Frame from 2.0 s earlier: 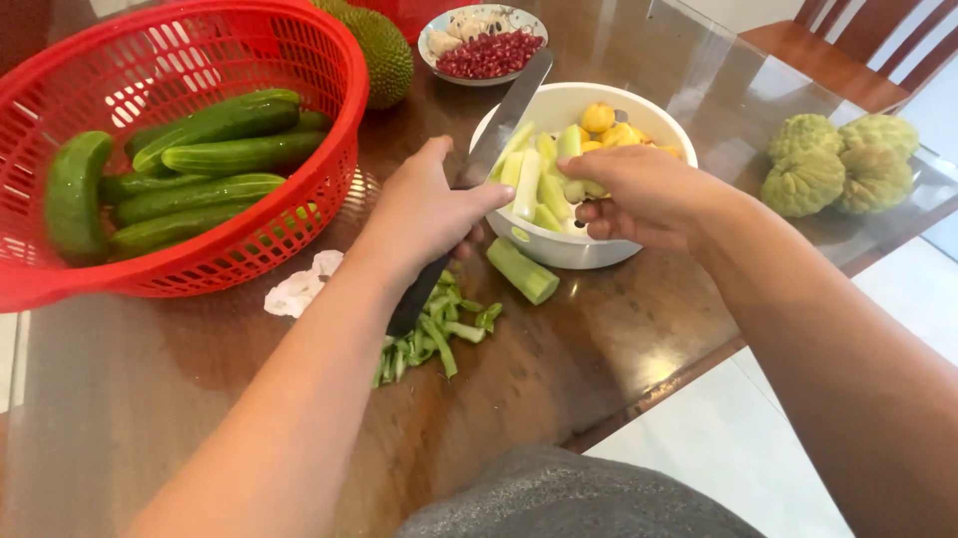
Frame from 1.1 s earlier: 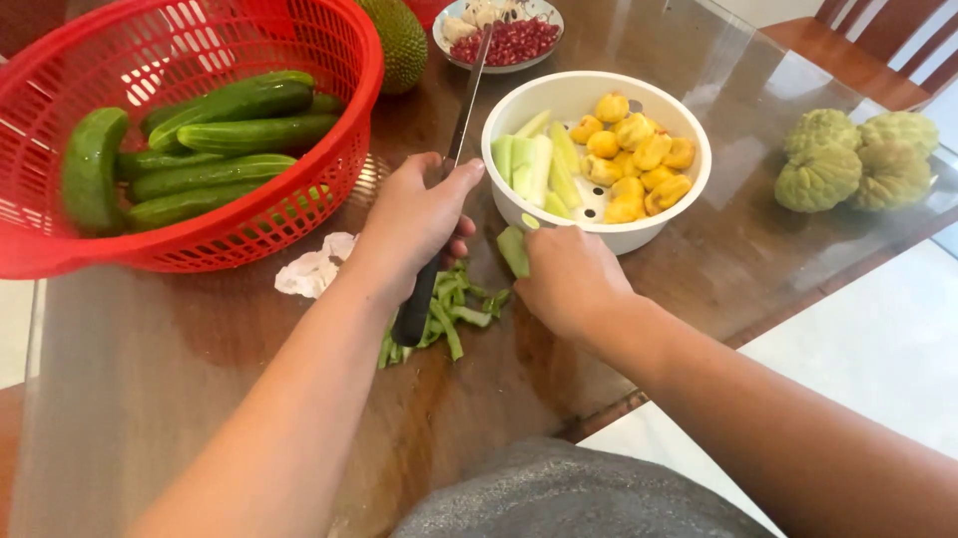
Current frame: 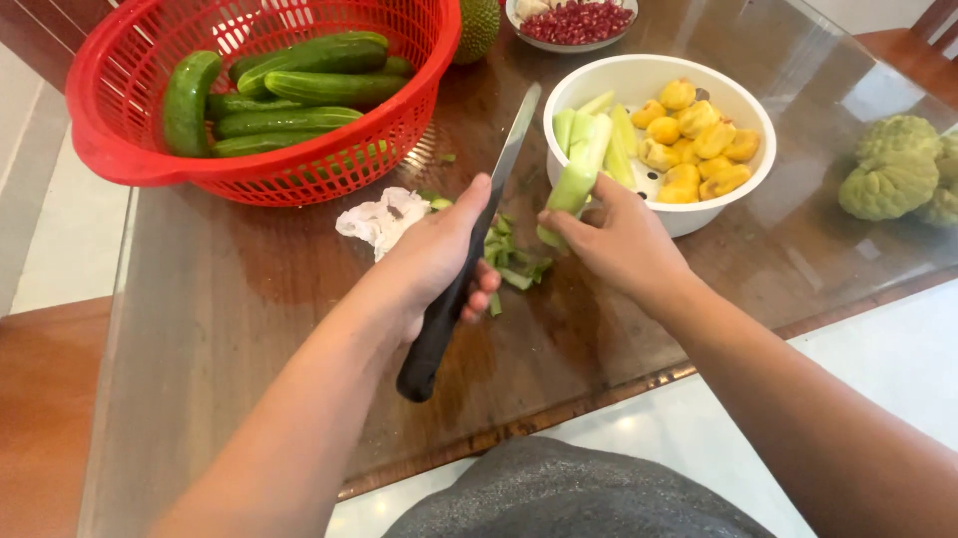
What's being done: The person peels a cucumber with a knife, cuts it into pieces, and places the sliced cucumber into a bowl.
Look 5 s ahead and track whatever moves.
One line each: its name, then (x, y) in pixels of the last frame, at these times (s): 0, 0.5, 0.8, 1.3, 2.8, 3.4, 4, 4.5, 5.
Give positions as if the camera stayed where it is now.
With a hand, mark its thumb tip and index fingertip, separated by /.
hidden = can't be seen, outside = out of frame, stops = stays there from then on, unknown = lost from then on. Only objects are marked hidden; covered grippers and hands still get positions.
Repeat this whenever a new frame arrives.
black-handled knife: (477, 236) (476, 309) (449, 307) (446, 266) (510, 289) (513, 288) (510, 300) (503, 316) (504, 309)
peeled cucumber section: (570, 194) (586, 202) (594, 200) (544, 247) (526, 281) (525, 295) (524, 291) (521, 290) (529, 282)
left hand: (480, 180)/(486, 234) (491, 312)/(488, 317) (467, 307)/(469, 303) (458, 244)/(461, 251) (498, 325)/(484, 315) (495, 329)/(489, 311) (504, 327)/(493, 317) stops
right hand: (546, 218)/(557, 191) (567, 212)/(577, 196) (573, 207)/(588, 189) (525, 265)/(550, 252) (517, 312)/(547, 298) (542, 261)/(545, 264) (541, 263)/(540, 269) (537, 269)/(524, 254) (518, 284)/(535, 260)

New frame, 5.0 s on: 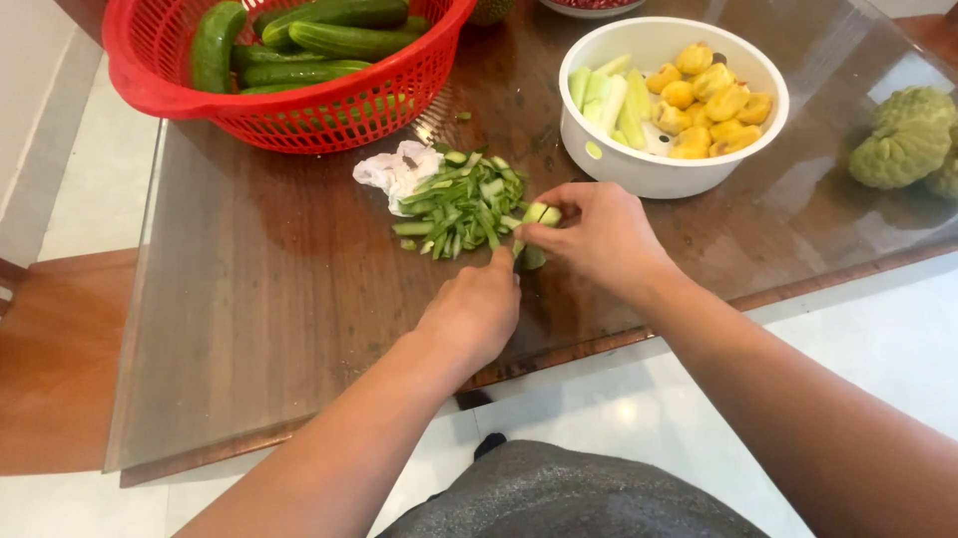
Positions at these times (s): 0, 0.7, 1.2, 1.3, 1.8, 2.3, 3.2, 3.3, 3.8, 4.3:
black-handled knife: (512, 262) (478, 176) (495, 178) (501, 174) (509, 197) (579, 78) (630, 75) (630, 75) (629, 76) (621, 69)
peeled cucumber section: (537, 233) (541, 176) (550, 168) (557, 168) (595, 141) (643, 87) (645, 63) (642, 60) (634, 61) (624, 52)
peeled cucumber half: hidden hidden (519, 141) (522, 138) (536, 194) (535, 152) stops
left hand: (514, 280)/(503, 272) (522, 134)/(503, 165) (542, 164)/(524, 169) (544, 165)/(529, 171) (542, 202)/(521, 195) (603, 28)/(614, 78) (666, 53)/(621, 45) (666, 56)/(618, 46) (663, 55)/(610, 50) (662, 35)/(600, 35)
right hand: (526, 234)/(544, 214) (530, 189)/(542, 152) (542, 194)/(557, 198) (550, 195)/(560, 195) (595, 128)/(585, 124) (651, 75)/(642, 78) (674, 43)/(660, 52) (673, 41)/(660, 54) (663, 45)/(644, 51) (645, 41)/(632, 45)

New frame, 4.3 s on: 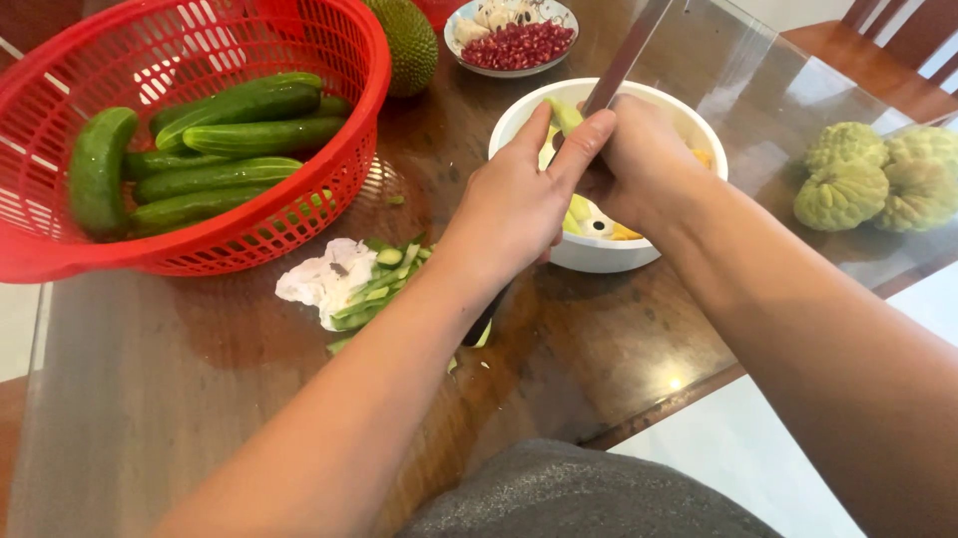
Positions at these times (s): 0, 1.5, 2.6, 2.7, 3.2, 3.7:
black-handled knife: (569, 149) (529, 167) (513, 170) (516, 170) (491, 163) (481, 163)
peeled cucumber section: (566, 118) (541, 140) (537, 160) (542, 161) (581, 140) (557, 163)
left hand: (609, 122)/(540, 110) (570, 195)/(534, 128) (538, 199)/(540, 166) (533, 203)/(535, 172) (517, 179)/(459, 115) (505, 181)/(448, 122)
right hand: (586, 106)/(573, 111) (559, 98)/(538, 134) (541, 144)/(538, 170) (542, 148)/(542, 174) (596, 127)/(588, 136) (550, 194)/(561, 177)

